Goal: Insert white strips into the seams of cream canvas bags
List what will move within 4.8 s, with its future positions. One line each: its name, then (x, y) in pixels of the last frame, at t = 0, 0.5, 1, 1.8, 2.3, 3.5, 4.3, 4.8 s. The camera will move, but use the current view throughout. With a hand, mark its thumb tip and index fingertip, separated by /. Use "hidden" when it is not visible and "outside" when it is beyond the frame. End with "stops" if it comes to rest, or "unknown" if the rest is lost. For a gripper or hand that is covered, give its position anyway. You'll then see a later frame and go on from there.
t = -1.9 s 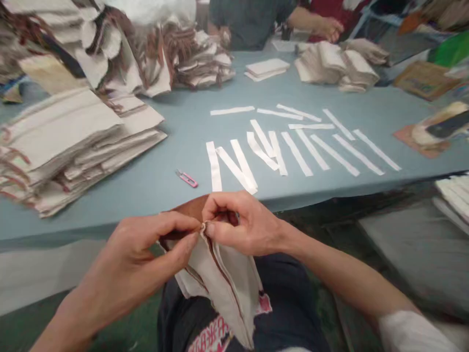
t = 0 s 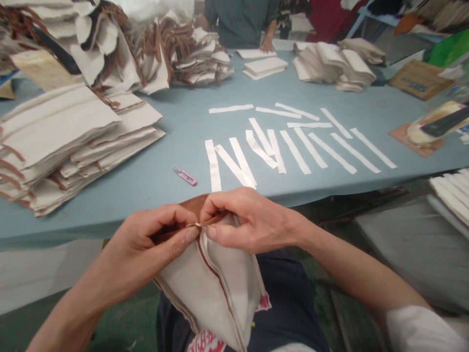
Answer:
cream canvas bag with brown lining: (214, 266) (222, 260) (227, 252) (222, 255) (221, 257) (213, 264) (231, 253) (223, 249)
left hand: (196, 229)/(194, 239) (190, 229)/(201, 237) (173, 228)/(203, 226) (190, 231)/(206, 229) (202, 237)/(187, 258) (147, 253)/(139, 276) (205, 223)/(202, 241) (205, 220)/(195, 245)
right hand: (206, 232)/(208, 231) (211, 233)/(214, 230) (204, 222)/(208, 227) (222, 225)/(222, 229) (215, 238)/(214, 243) (216, 249)/(226, 225) (200, 241)/(224, 221) (184, 255)/(218, 222)

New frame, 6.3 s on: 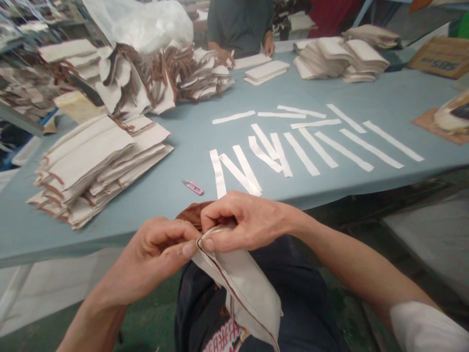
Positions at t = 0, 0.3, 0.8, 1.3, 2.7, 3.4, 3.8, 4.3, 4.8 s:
cream canvas bag with brown lining: (229, 269) (231, 269) (223, 262) (221, 262) (228, 262) (223, 264) stops
left hand: (203, 247)/(197, 268) (208, 245)/(204, 262) (202, 233)/(207, 258) (195, 237)/(203, 259) (214, 242)/(202, 261) (208, 243)/(202, 258) (206, 238)/(203, 253) (204, 239)/(203, 257) (204, 242)/(206, 256)
right hand: (197, 254)/(223, 241) (201, 251)/(225, 240) (212, 237)/(217, 237) (213, 238)/(216, 238) (206, 243)/(226, 239) (208, 235)/(212, 232) (211, 241)/(217, 246) (214, 241)/(221, 250) (213, 239)/(223, 252)

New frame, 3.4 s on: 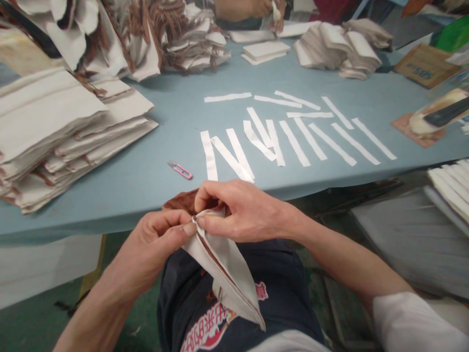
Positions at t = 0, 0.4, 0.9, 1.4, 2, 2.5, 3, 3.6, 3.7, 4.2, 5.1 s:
cream canvas bag with brown lining: (215, 252) (214, 247) (213, 250) (214, 250) (215, 249) (214, 248) (218, 246) (219, 246) (219, 245) (219, 244) (222, 242)
left hand: (199, 230)/(191, 246) (197, 226)/(193, 242) (194, 226)/(193, 245) (195, 229)/(196, 244) (200, 226)/(201, 244) (199, 228)/(192, 250) (203, 231)/(194, 245) (206, 230)/(204, 252) (206, 232)/(199, 257) (200, 226)/(201, 240) (211, 227)/(213, 245)
right hand: (199, 222)/(204, 219) (203, 228)/(209, 234) (206, 229)/(213, 238) (204, 227)/(215, 240) (212, 222)/(222, 233) (209, 223)/(218, 233) (210, 233)/(218, 240) (218, 221)/(221, 231) (214, 226)/(216, 232) (215, 226)/(218, 231) (220, 220)/(215, 222)

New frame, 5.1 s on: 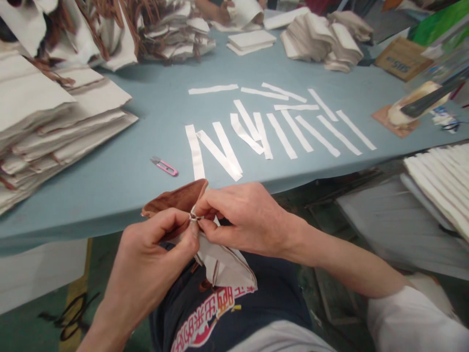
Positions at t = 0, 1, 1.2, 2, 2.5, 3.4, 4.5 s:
left hand: (193, 225)/(196, 243) (186, 226)/(194, 231) (188, 223)/(197, 237) (190, 223)/(197, 237) (185, 224)/(192, 234) (182, 220)/(193, 232) (191, 221)/(199, 234)
right hand: (203, 217)/(199, 220) (204, 221)/(204, 226) (202, 224)/(204, 225) (205, 214)/(207, 222) (196, 218)/(198, 227) (195, 226)/(203, 226) (203, 219)/(208, 226)

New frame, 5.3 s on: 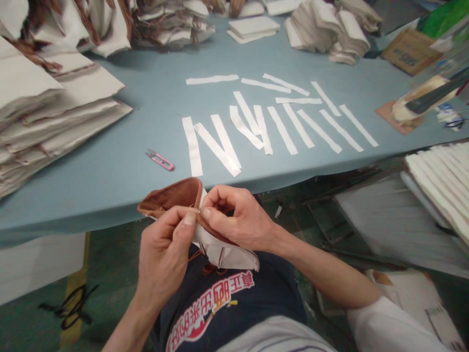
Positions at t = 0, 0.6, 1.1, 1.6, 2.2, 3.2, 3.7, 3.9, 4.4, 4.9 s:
cream canvas bag with brown lining: (202, 231) (195, 232) (190, 242) (185, 246) (186, 250) (197, 248) (197, 246) (199, 248) (195, 249) (191, 249)
left hand: (192, 214)/(201, 228) (193, 229)/(197, 239) (169, 234)/(184, 239) (165, 219)/(169, 237) (154, 233)/(157, 245) (167, 230)/(181, 237) (173, 224)/(165, 242) (173, 220)/(169, 234) (175, 233)/(169, 253) (175, 238)/(174, 255)
right hand: (199, 215)/(204, 218) (202, 199)/(199, 206) (187, 226)/(194, 228) (156, 240)/(181, 223) (168, 234)/(180, 233) (186, 234)/(186, 233) (175, 242)/(191, 234) (176, 243)/(191, 235) (184, 242)/(189, 241) (185, 232)/(195, 243)

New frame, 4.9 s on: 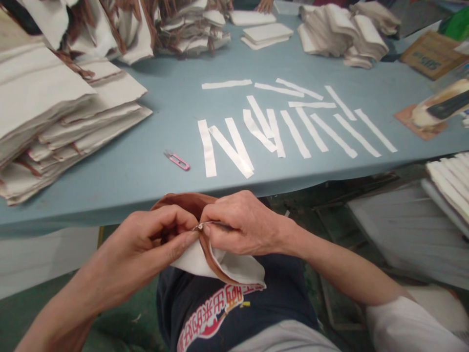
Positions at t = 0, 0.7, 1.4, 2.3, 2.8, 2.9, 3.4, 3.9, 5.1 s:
cream canvas bag with brown lining: (210, 243) (212, 242) (213, 243) (212, 247) (210, 244) (211, 243) (213, 242) (218, 245) (220, 244)
left hand: (198, 231)/(195, 248) (197, 228)/(192, 240) (197, 227)/(183, 242) (191, 232)/(196, 244) (185, 238)/(197, 248) (183, 240)/(197, 249) (183, 240)/(203, 244) (168, 235)/(200, 238) (204, 241)/(204, 250)
right hand: (205, 227)/(213, 238) (202, 220)/(205, 228) (180, 250)/(212, 234) (208, 238)/(210, 241) (211, 241)/(212, 238) (209, 240)/(211, 238) (213, 241)/(218, 238) (202, 228)/(224, 239) (211, 262)/(233, 246)

